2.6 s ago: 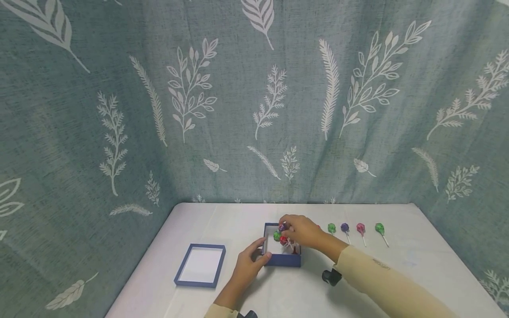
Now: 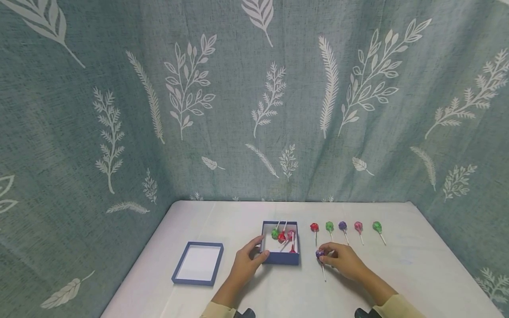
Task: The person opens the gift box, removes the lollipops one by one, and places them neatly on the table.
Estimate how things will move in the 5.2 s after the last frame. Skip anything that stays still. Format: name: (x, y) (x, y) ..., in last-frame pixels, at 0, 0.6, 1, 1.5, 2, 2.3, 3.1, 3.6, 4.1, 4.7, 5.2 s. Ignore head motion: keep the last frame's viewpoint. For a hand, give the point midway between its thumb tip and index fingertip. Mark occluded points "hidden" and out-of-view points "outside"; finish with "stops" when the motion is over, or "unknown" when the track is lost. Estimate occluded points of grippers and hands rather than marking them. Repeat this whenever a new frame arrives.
right hand: (311, 252) (312, 254) (313, 253) (312, 248) (296, 239) (283, 234) (272, 236) (273, 240) (274, 236) (274, 234) (276, 228)

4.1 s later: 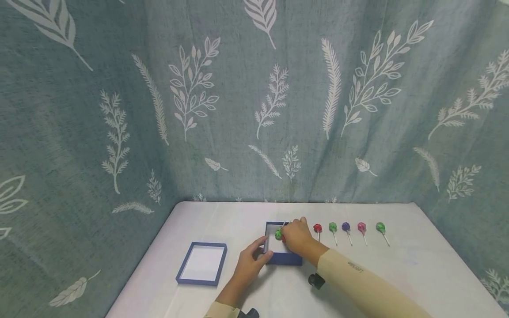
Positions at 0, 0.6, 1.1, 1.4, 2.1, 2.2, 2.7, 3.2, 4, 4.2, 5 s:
red lollipop: (284, 238) (283, 234) (288, 231) (294, 228) (308, 229) (310, 228) (325, 236) (338, 246) (342, 256) stops
right hand: (277, 237) (277, 235) (279, 228) (283, 227) (296, 229) (299, 229) (313, 236) (326, 244) (332, 251) stops

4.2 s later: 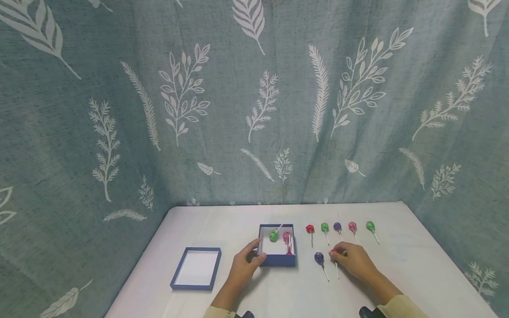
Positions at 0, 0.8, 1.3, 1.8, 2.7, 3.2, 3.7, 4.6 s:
right hand: (323, 252) (324, 253) (323, 243) (300, 232) (266, 235) (264, 236) (263, 238) (265, 234)

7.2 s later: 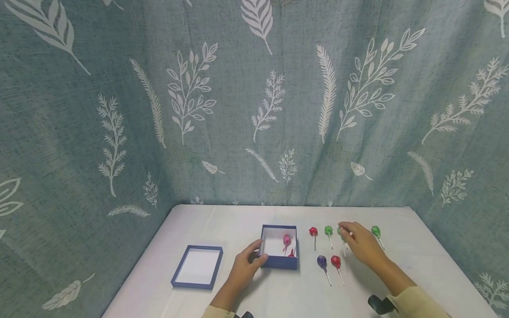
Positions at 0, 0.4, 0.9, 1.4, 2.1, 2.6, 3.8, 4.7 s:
green lollipop: (340, 231) (346, 240) (350, 253) (355, 263) (354, 262) (353, 262) hidden hidden
right hand: (332, 227) (338, 233) (341, 244) (344, 251) (342, 255) (342, 254) (306, 241) (278, 233)

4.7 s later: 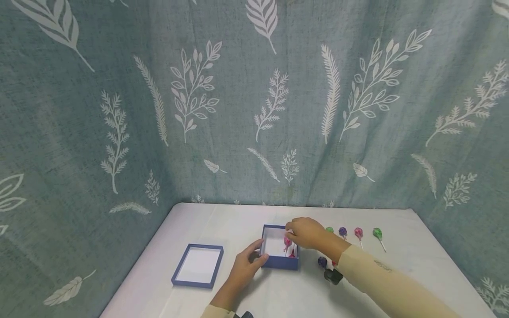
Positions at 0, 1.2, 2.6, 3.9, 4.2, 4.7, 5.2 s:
pink lollipop: (287, 241) (281, 245) (281, 244) (284, 231) (290, 228) (303, 231) (315, 235)
right hand: (279, 233) (275, 241) (273, 238) (274, 232) (279, 226) (293, 229) (305, 234)

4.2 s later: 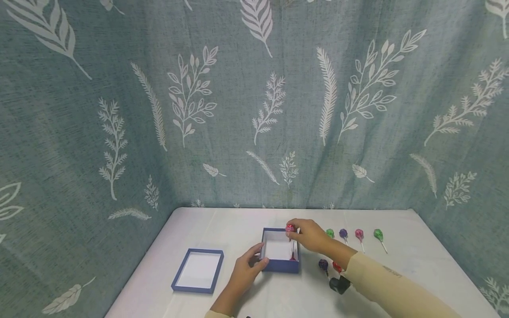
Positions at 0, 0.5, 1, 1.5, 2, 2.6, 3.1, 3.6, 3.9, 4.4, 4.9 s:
pink lollipop: (289, 231) (303, 233) (315, 238) (329, 246) (346, 251) (363, 258) (372, 262) stops
right hand: (279, 229) (293, 232) (305, 237) (318, 242) (335, 248) (353, 253) (361, 257) stops

